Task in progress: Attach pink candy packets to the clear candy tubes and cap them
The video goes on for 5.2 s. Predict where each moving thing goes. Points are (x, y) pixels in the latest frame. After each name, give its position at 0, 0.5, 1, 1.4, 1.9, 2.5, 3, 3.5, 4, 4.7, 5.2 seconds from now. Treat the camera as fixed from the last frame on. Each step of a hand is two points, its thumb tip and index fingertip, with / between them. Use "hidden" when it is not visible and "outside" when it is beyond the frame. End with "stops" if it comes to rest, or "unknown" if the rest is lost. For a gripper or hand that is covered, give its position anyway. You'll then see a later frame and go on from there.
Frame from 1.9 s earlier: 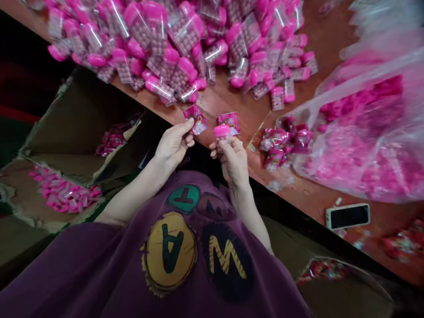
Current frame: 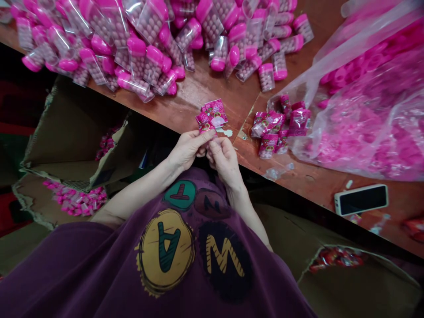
clear candy tube with pink cap: (211, 143) (211, 138) (211, 134) (212, 133) hidden hidden hidden hidden hidden hidden hidden
clear candy tube with pink cap: (134, 85) (134, 85) (134, 85) (134, 85) (134, 85) (136, 87) (190, 125) (244, 137) (221, 120) (231, 117) (240, 117)
left hand: (218, 125)/(209, 140) (218, 131)/(212, 142) (216, 123)/(209, 138) (219, 130)/(209, 147) (209, 122)/(211, 131) (128, 71)/(128, 89) (176, 104)/(179, 111) (213, 131)/(218, 124) (214, 126)/(217, 126) stops
right hand: (211, 139)/(212, 146) (211, 139)/(215, 127) (208, 143)/(218, 125) (214, 139)/(214, 123) (288, 102)/(263, 109) (157, 102)/(153, 100) (190, 129)/(191, 122) (230, 130)/(233, 135) (214, 117)/(220, 126) (218, 116)/(225, 123) (224, 112)/(230, 120)

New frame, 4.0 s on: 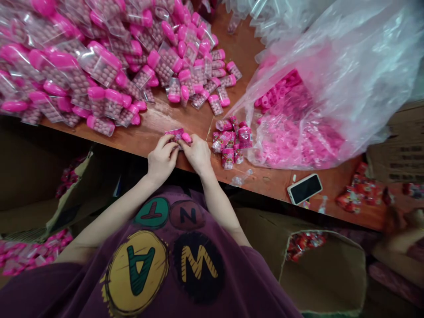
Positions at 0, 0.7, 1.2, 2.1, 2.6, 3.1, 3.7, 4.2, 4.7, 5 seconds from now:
clear candy tube with pink cap: (186, 140) (193, 137) (200, 136) (206, 138) (196, 146) (195, 148) (189, 156) (183, 160) (186, 159) (185, 164)
pink printed packet sleeve: (175, 135) (180, 136) (183, 134) (189, 136) (180, 143) (178, 146) (175, 144) (173, 143) (174, 144) (170, 144)
left hand: (178, 147)/(181, 147) (180, 146)/(181, 148) (180, 146)/(181, 148) (181, 141)/(180, 139) (182, 146)/(174, 154) (180, 143)/(174, 152) (174, 135)/(166, 151) (177, 138)/(172, 152) (176, 141)/(172, 154) (171, 139)/(165, 154)
right hand: (179, 139)/(185, 144) (182, 137)/(189, 142) (186, 133)/(192, 139) (188, 136)/(197, 142) (178, 144)/(191, 153) (179, 143)/(190, 155) (189, 149)/(190, 155) (182, 152)/(183, 152) (178, 160)/(186, 150) (190, 155)/(179, 163)

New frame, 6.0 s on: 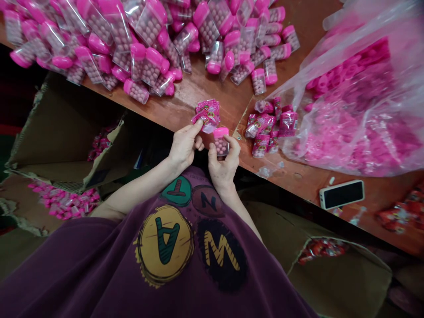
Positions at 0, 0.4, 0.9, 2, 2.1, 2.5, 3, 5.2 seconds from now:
clear candy tube with pink cap: (221, 141) (219, 140) (215, 140) (216, 139) (214, 139) (213, 134) (209, 134) hidden
pink printed packet sleeve: (203, 121) (207, 122) (208, 121) (212, 124) (210, 125) (210, 127) (207, 128) hidden
left hand: (206, 112)/(197, 134) (209, 116)/(200, 135) (215, 122)/(207, 134) (221, 132)/(216, 145) (218, 126)/(212, 142) (219, 129)/(214, 141) (216, 128)/(212, 140) (128, 87)/(141, 105)
right hand: (212, 145)/(222, 135) (209, 145)/(220, 135) (215, 142)/(217, 135) (215, 142)/(219, 127) (213, 143)/(218, 128) (210, 141)/(218, 128) (207, 142)/(217, 125) (228, 112)/(234, 95)

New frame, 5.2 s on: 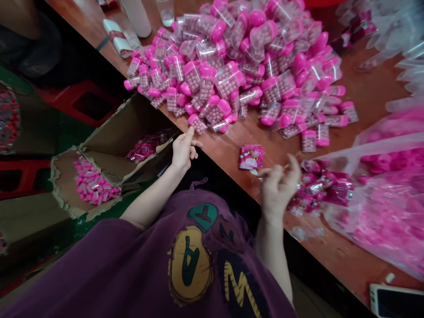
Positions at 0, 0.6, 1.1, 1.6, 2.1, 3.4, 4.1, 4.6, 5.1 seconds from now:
clear candy tube with pink cap: (197, 124) (229, 157) (271, 189) (264, 167) (280, 173) (278, 180) (262, 184) (257, 183) (259, 186)
pink printed packet sleeve: (251, 156) (251, 156) (251, 156) (251, 158) (268, 163) (256, 175) (247, 167) stops
left hand: (195, 123)/(196, 136) (229, 167)/(225, 171) (250, 174)/(254, 163) (249, 172)/(252, 171) (251, 172)/(254, 167) (263, 168)/(251, 175) (253, 160)/(242, 169) (253, 159)/(241, 170) (249, 158)/(237, 166)
right hand: (276, 167)/(285, 153) (227, 160)/(229, 152) (261, 182)/(260, 177) (254, 162)/(260, 159) (271, 164)/(280, 155) (264, 170)/(269, 165) (259, 180)/(258, 177) (253, 184)/(254, 174) (251, 185)/(263, 179)

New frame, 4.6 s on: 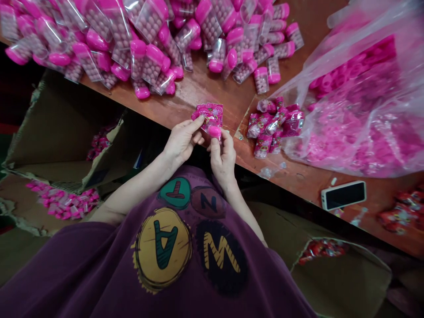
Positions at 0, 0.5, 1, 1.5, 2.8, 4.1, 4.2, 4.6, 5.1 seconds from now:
pink printed packet sleeve: (202, 119) (199, 119) (204, 120) (202, 118) (219, 131) hidden hidden hidden hidden
clear candy tube with pink cap: hidden hidden hidden hidden hidden (231, 101) (240, 113) (217, 124) (213, 135)
left hand: (207, 112)/(199, 127) (203, 112)/(194, 125) (208, 113)/(200, 127) (219, 122)/(210, 135) (228, 137)/(223, 146) (151, 87)/(151, 101) (152, 90)/(152, 103) (207, 120)/(210, 118) (207, 121)/(213, 119)
right hand: (214, 138)/(214, 129) (212, 140)/(224, 130) (206, 145)/(215, 134) (208, 144)/(220, 126) (217, 145)/(226, 125) (218, 100)/(227, 94) (225, 114)/(231, 106) (218, 127)/(215, 113) (218, 131)/(212, 126)

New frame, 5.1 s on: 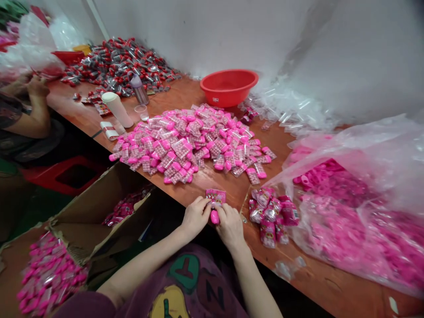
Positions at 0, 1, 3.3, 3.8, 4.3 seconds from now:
clear candy tube with pink cap: (215, 216) (215, 218) hidden hidden (225, 218)
pink printed packet sleeve: (215, 201) (211, 202) hidden hidden (203, 215)
left hand: (209, 203)/(214, 202) (212, 204)/(209, 215) unknown

